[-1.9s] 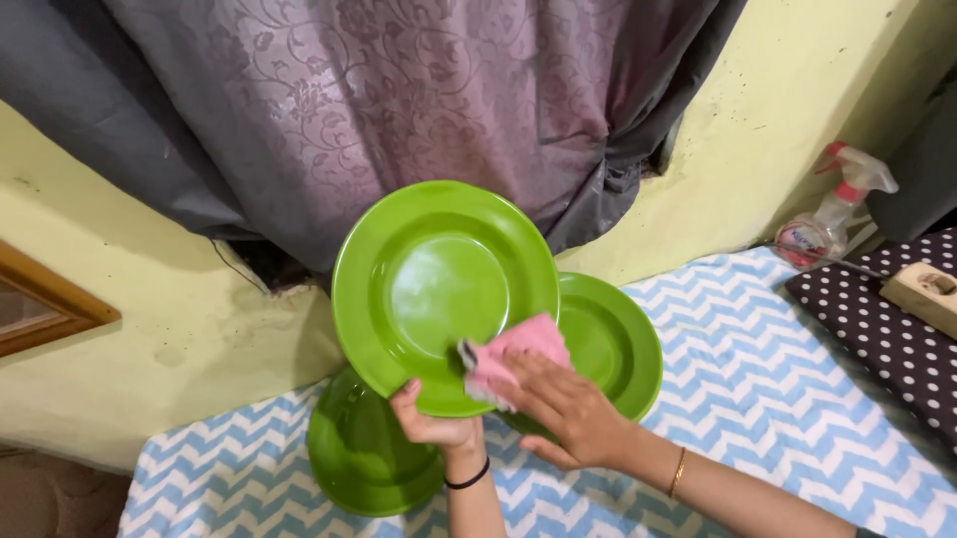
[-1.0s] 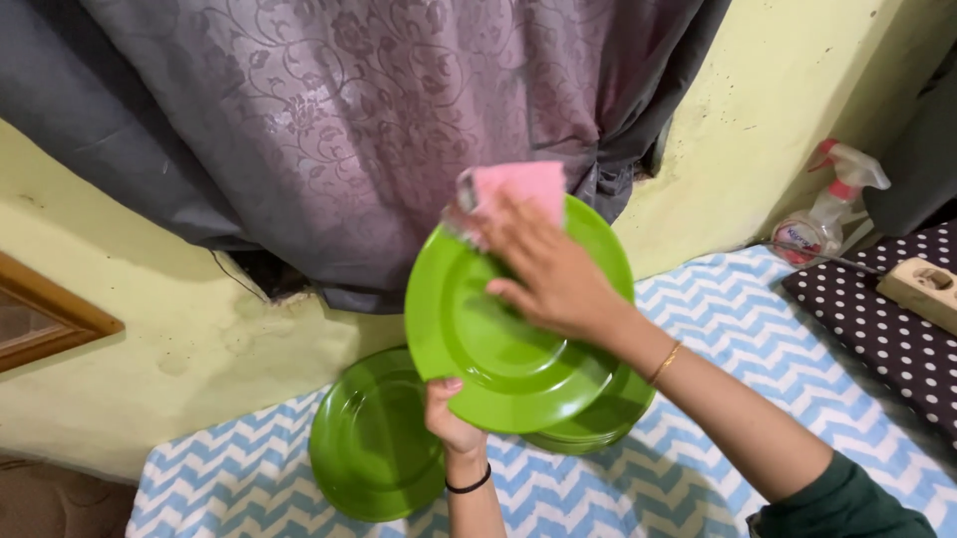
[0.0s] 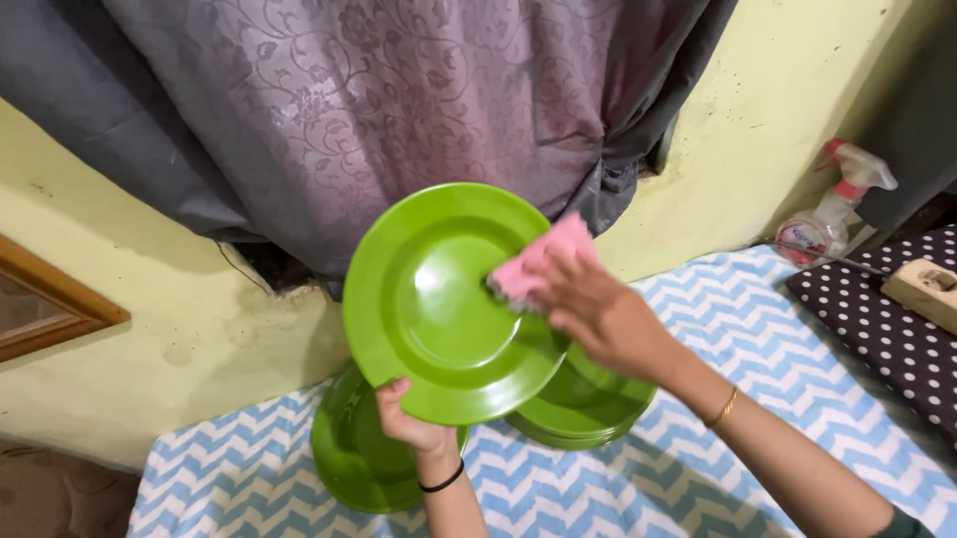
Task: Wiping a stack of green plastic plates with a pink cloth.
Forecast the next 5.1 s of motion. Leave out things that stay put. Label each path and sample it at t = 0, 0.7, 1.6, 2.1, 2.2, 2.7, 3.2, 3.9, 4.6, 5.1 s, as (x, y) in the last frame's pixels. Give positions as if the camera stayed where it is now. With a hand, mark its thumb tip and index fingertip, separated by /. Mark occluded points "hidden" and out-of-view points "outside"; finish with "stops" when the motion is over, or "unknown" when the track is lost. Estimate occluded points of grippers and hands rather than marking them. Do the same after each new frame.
green plastic plate: (458, 302) (469, 297) (463, 302) (474, 308) (481, 308) (495, 278) (471, 291) (462, 276) (490, 298) (488, 317)
pink cloth: (541, 262) (560, 266) (554, 292) (572, 284) (578, 280) (588, 279) (564, 288) (548, 303) (579, 281) (575, 280)
left hand: (396, 383)/(400, 357) (412, 379)/(419, 356) (407, 377)/(413, 349) (403, 377)/(416, 346) (407, 372)/(414, 345) (415, 348)/(369, 293) (396, 332)/(410, 331) (411, 330)/(416, 322) (402, 324)/(417, 322) (412, 325)/(425, 328)
right hand: (548, 321)/(523, 293) (567, 249)/(554, 249) (553, 277)/(542, 270) (574, 269)/(555, 272) (578, 265)/(559, 266) (596, 265)/(574, 276) (561, 276)/(547, 279) (542, 292)/(530, 289) (574, 271)/(561, 272) (571, 272)/(557, 283)

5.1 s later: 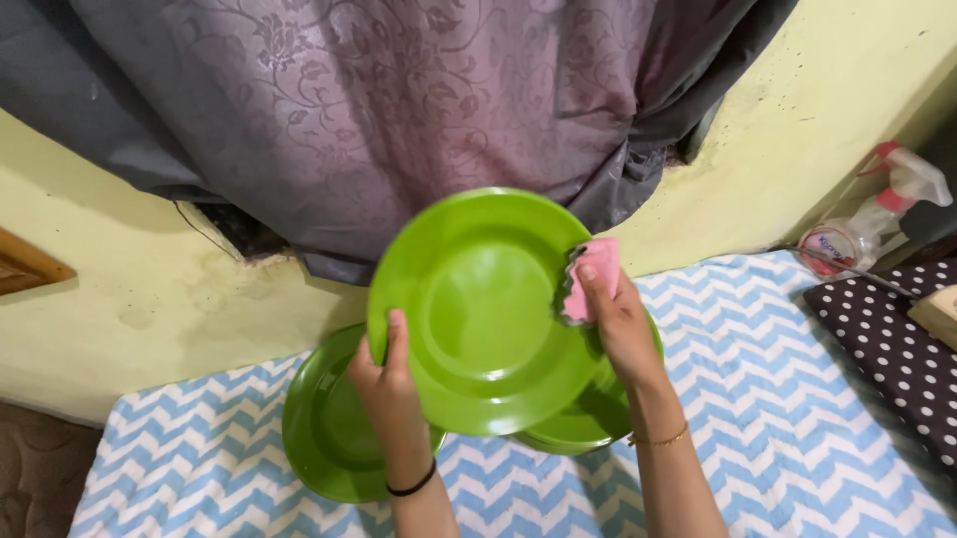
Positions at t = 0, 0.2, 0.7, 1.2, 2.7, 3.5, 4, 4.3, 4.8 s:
green plastic plate: (487, 311) (442, 260) (499, 312) (472, 298) (511, 329) (464, 259) (485, 293) (484, 288) (480, 281)
pink cloth: (589, 278) (547, 298) (602, 292) (578, 303) (614, 286) (556, 309) (591, 300) stops
left hand: (401, 314)/(416, 317) (372, 330)/(373, 312) (410, 319)/(423, 324) (375, 323)/(390, 318) (427, 325)/(437, 337) (391, 327)/(384, 309) (393, 321)/(412, 321) stops
right hand: (586, 269)/(568, 278) (536, 291)/(520, 305) (593, 276)/(576, 284) (575, 292)/(563, 302) (612, 276)/(587, 284) (549, 298)/(537, 322) (586, 296)/(577, 310) (576, 293)/(569, 307) (591, 291)/(565, 300)

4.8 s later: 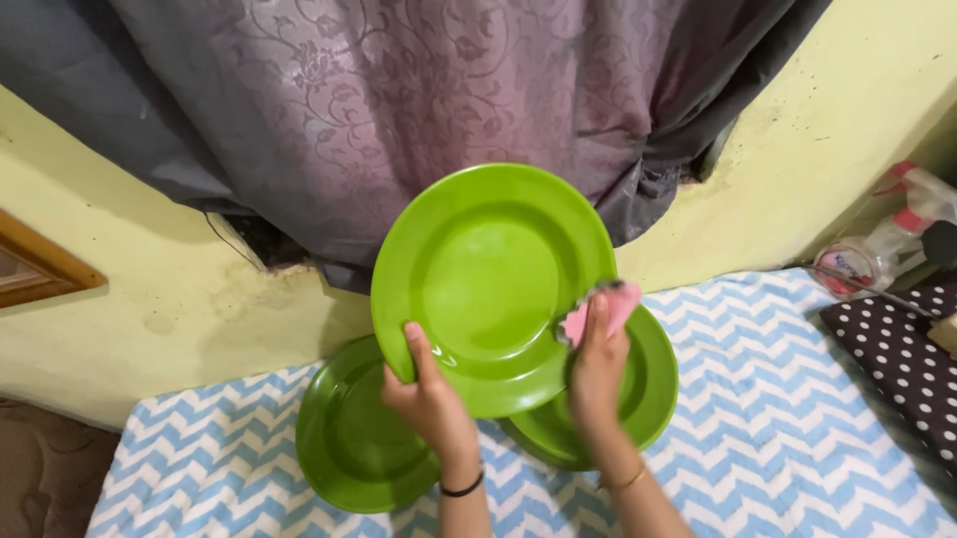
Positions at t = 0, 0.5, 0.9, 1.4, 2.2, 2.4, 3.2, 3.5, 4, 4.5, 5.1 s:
green plastic plate: (493, 288) (487, 295) (452, 263) (507, 322) (516, 305) (488, 292) (388, 397) (404, 400) (288, 468) stops
pink cloth: (598, 312) (598, 307) (549, 336) (614, 303) (625, 295) (572, 338) (478, 394) (488, 396) (452, 394) (523, 355) (542, 378)
green plastic plate: (589, 375) (589, 375) (589, 375) (589, 375) (589, 375) (589, 375) (589, 375) (589, 375) (589, 375) (589, 375) (484, 399)
left hand: (412, 325)/(423, 325) (380, 334)/(383, 311) (383, 351)/(383, 331) (415, 324)/(436, 330) (426, 318)/(446, 333) (405, 331)/(421, 321) (321, 385)/(298, 380) (346, 390)/(322, 388) (318, 412)/(293, 402) (440, 377)/(397, 373) (413, 367)/(394, 357)
right hand: (603, 299)/(577, 308) (596, 295)/(583, 318) (541, 323)/(531, 342) (609, 296)/(595, 306) (617, 283)/(597, 287) (562, 333)/(549, 338) (467, 394)/(478, 394) (476, 402)/(501, 406) (450, 408)/(446, 385) (525, 336)/(523, 314) (546, 348)/(547, 340)

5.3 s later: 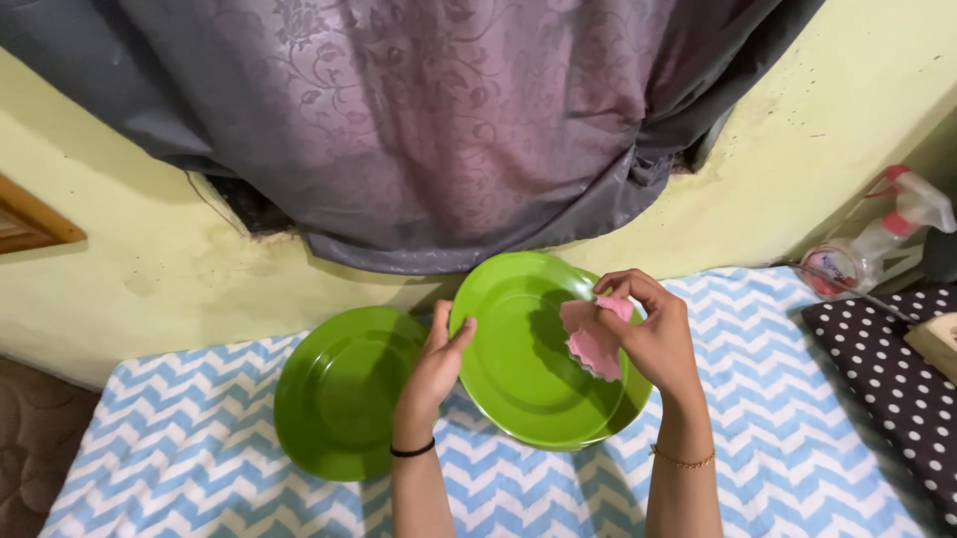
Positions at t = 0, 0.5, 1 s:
pink cloth: (595, 336) (593, 329) (541, 302)
green plastic plate: (550, 348) (549, 299) (549, 271)
left hand: (473, 318)/(466, 303) (466, 307)/(498, 290) (460, 303)/(484, 278)
right hand: (602, 311)/(608, 310) (573, 278)/(576, 269) (552, 295)/(550, 260)

